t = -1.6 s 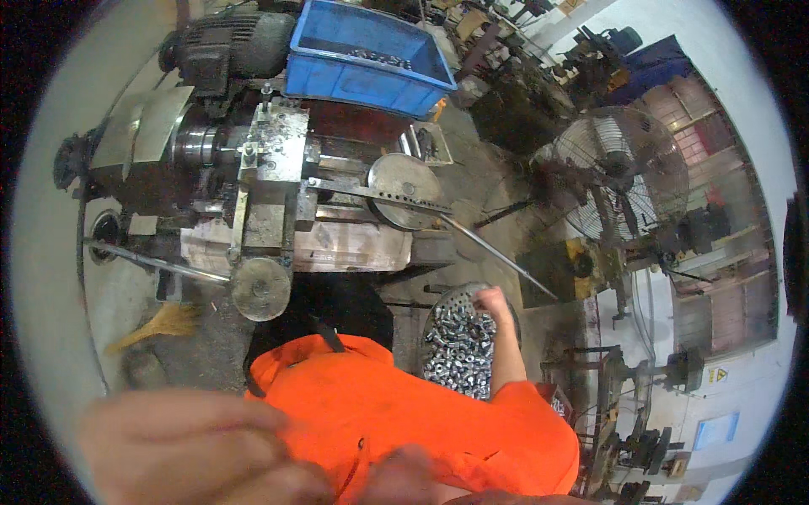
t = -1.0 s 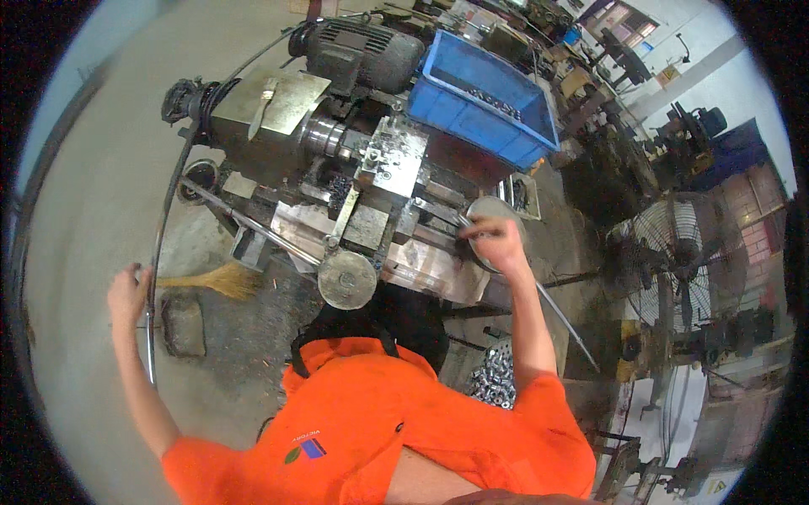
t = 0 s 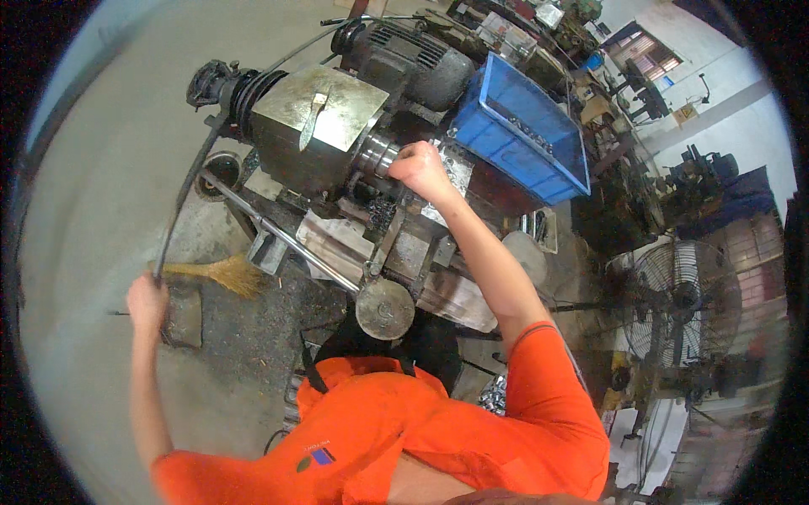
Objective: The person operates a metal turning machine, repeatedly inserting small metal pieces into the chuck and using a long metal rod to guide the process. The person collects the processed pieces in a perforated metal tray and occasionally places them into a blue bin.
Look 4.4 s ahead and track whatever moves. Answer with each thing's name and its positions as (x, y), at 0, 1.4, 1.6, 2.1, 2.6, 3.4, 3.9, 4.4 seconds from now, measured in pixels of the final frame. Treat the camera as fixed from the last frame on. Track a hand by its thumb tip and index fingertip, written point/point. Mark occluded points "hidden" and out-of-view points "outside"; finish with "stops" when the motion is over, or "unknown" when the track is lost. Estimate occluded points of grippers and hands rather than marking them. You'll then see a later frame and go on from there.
steel lever with large round disc: hidden (546, 318) (535, 327) (523, 344) (534, 337) (562, 332) stops
shiny steel tool carriage block: (451, 179) (421, 179) (439, 183) stops
small shiny metal piece: (393, 163) (382, 162) (382, 162) (382, 162) (382, 162) (382, 162) (382, 162) (369, 156)
left hand: (159, 281)/(150, 281) (230, 213)/(226, 214) (252, 197)/(249, 211) (250, 196)/(252, 211) (247, 198)/(247, 214) (263, 245)/(246, 251) (257, 261)/(246, 255) (124, 245)/(116, 243)
right hand: (394, 169)/(400, 168) (554, 347)/(563, 341) (536, 369)/(543, 366) (493, 387)/(498, 385) (531, 373)/(542, 365) (490, 361)/(497, 350) (517, 293)/(525, 276) (382, 180)/(386, 171)

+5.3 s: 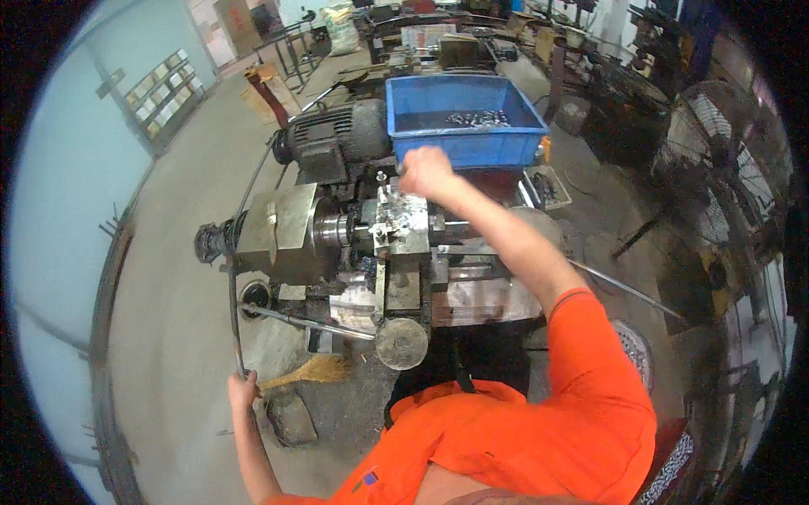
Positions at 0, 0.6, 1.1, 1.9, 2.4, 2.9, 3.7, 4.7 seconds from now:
long bent metal lever rod: (234, 316) (220, 318) (213, 317) (234, 329) (237, 337) (236, 345) (203, 328) (216, 333)
steel lever with large round disc: (609, 280) (609, 280) (609, 280) (609, 280) (609, 280) (609, 280) (609, 280) (592, 286)
small shiny metal piece: hidden hidden hidden (613, 282) (371, 226) (349, 227) (359, 228) (359, 228)
left hand: (254, 373)/(249, 378) (227, 372)/(230, 371) (235, 365)/(239, 372) (251, 363)/(254, 364) (264, 399)/(251, 398) (262, 404)/(254, 406) (197, 369)/(191, 366) (263, 315)/(265, 321)
right hand: (409, 180)/(412, 173) (587, 288)/(586, 273) (591, 355)/(597, 351) (625, 285)/(617, 285) (390, 235)/(380, 229) (354, 232)/(361, 226) (374, 240)/(371, 230) (611, 311)/(619, 304)

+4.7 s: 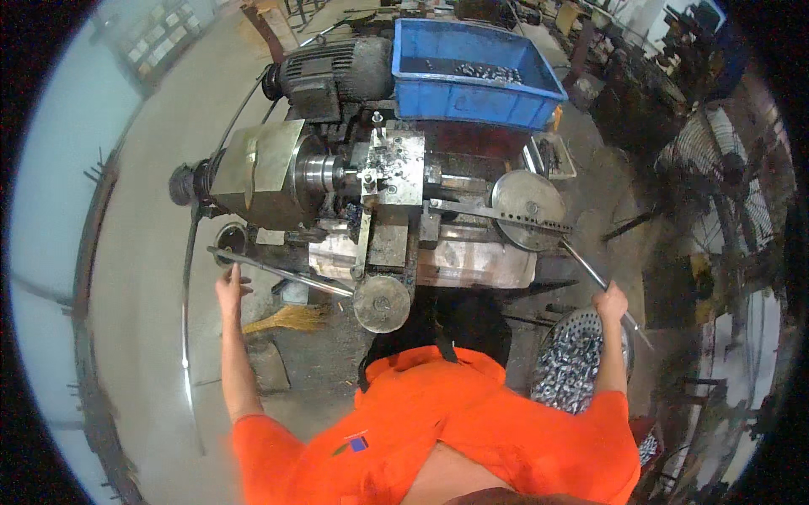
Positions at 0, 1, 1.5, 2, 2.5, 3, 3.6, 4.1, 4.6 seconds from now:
long bent metal lever rod: (186, 284) (186, 284) (186, 284) (186, 284) (186, 284) (194, 277) (207, 260) (198, 255) (193, 250)
steel lever with large round disc: (588, 268) (578, 275) (606, 267) stops
small shiny metal piece: (345, 174) (345, 174) (345, 174) (345, 174) (345, 174) (329, 175) (425, 52) hidden hidden
left hand: (237, 264)/(239, 270) (255, 253)/(260, 262) (267, 281)/(262, 284) (309, 288)/(298, 294) (275, 300)/(270, 295) (202, 330)/(201, 343) (223, 315)/(220, 317) (211, 314)/(210, 312) (211, 316)/(211, 310)
right hand: (600, 295)/(609, 290) (592, 310)/(602, 305) (563, 304)/(581, 283) (531, 311)/(535, 300) (453, 208)/(449, 188) (342, 194)/(344, 182) (421, 107)/(412, 75) (593, 316)/(596, 309) (580, 338)/(585, 333)

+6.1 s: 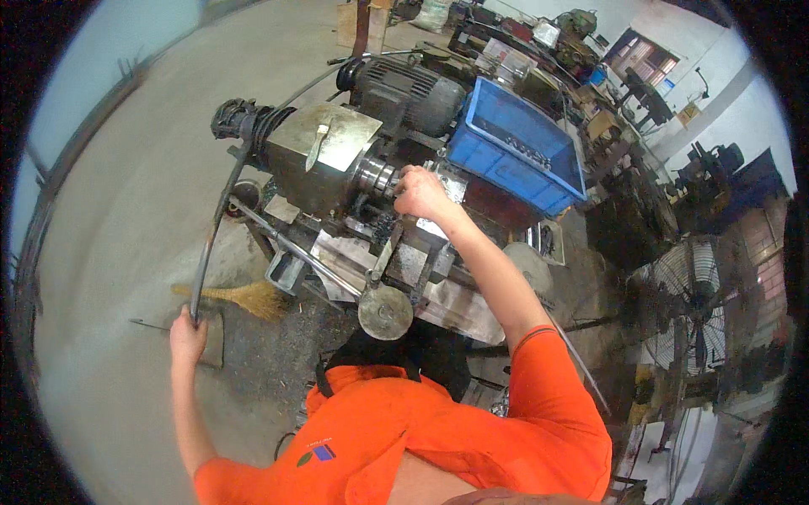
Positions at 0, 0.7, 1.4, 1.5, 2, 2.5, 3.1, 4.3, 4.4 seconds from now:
long bent metal lever rod: (211, 234) (199, 238) (202, 236) (205, 241) (166, 212) (196, 215) stops
steel lever with large round disc: (573, 353) (573, 353) (573, 353) (573, 353) (573, 353) (573, 353) (554, 342) (541, 346) (553, 337)
shiny steel tool carriage block: (446, 193) (446, 193) (446, 193) (446, 193) (446, 193) (446, 193) (425, 200) stops
left hand: (203, 321)/(191, 316) (176, 305)/(171, 305) (189, 302)/(184, 301) (191, 309)/(188, 308) (134, 262)/(131, 255) (271, 274)/(267, 267) (248, 213)/(246, 226) (258, 214)/(259, 233) (259, 217)/(258, 235)
right hand: (403, 203)/(398, 194) (396, 190)/(400, 185) (389, 190)/(392, 184) (391, 194)/(397, 190) (392, 193)/(397, 189) (519, 318)/(524, 310) (563, 368)/(568, 368) (546, 383)/(559, 374) (564, 365)/(573, 356)

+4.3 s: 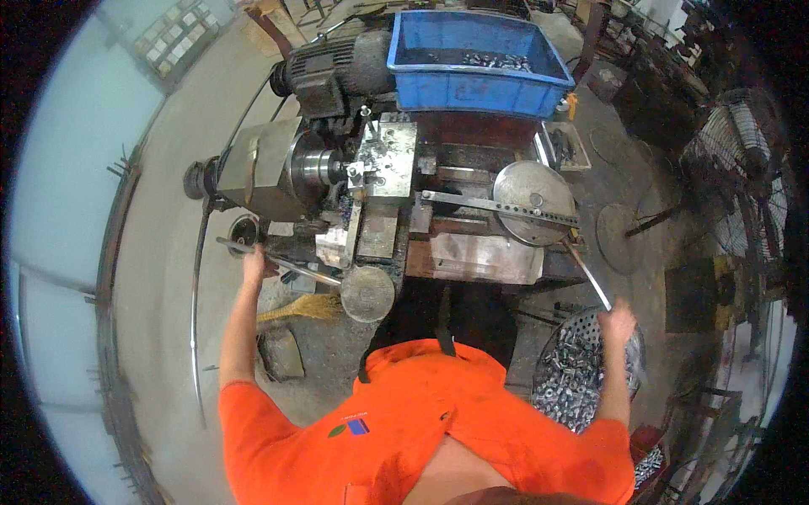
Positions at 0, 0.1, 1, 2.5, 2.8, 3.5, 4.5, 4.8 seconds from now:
long bent metal lever rod: (196, 275) (196, 275) (196, 275) (194, 276) (202, 269) (213, 269) (215, 247) (220, 239)
steel lever with large round disc: (587, 273) (599, 258) (607, 268) (611, 273) stops
shiny steel tool carriage block: (384, 159) (387, 160) (409, 160) (392, 152) stops
left hand: (259, 240)/(269, 254) (260, 242)/(269, 256) (310, 283)/(300, 275) (196, 324)/(193, 331) (216, 334)/(210, 339) (240, 334)/(233, 340) (222, 295)/(224, 295) (235, 287)/(236, 287)
right hand: (604, 313)/(618, 300) (622, 287)/(631, 274) (606, 289)/(622, 276) (343, 179)/(347, 171) (344, 181)/(347, 175) (351, 181)/(356, 172) (521, 275)/(526, 255) (576, 344)/(584, 346)

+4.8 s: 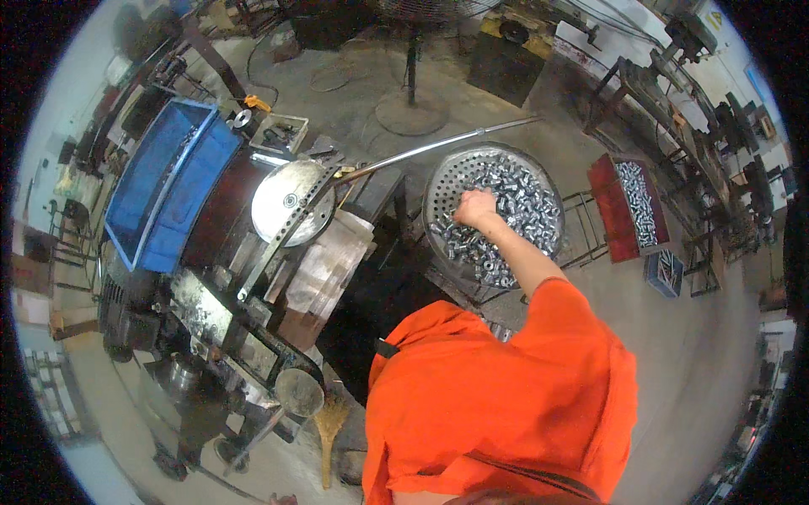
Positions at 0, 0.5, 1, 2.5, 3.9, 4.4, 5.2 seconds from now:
long bent metal lever rod: (221, 480) hidden hidden outside (258, 501) (256, 500) outside
small shiny metal piece: hidden hidden (471, 199) (259, 392) (193, 349) (193, 349) (183, 359)
left hand: (270, 487)/(272, 487) (260, 476)/(263, 476) (255, 475)/(257, 477) (246, 400)/(241, 374) (319, 504)/outside (319, 504)/outside outside
right hand: (457, 214)/(465, 204) (468, 211)/(472, 208) (470, 210)/(475, 205) (300, 389)/(271, 403) (207, 348)/(203, 342) (205, 352)/(202, 346) (193, 363)/(188, 355)

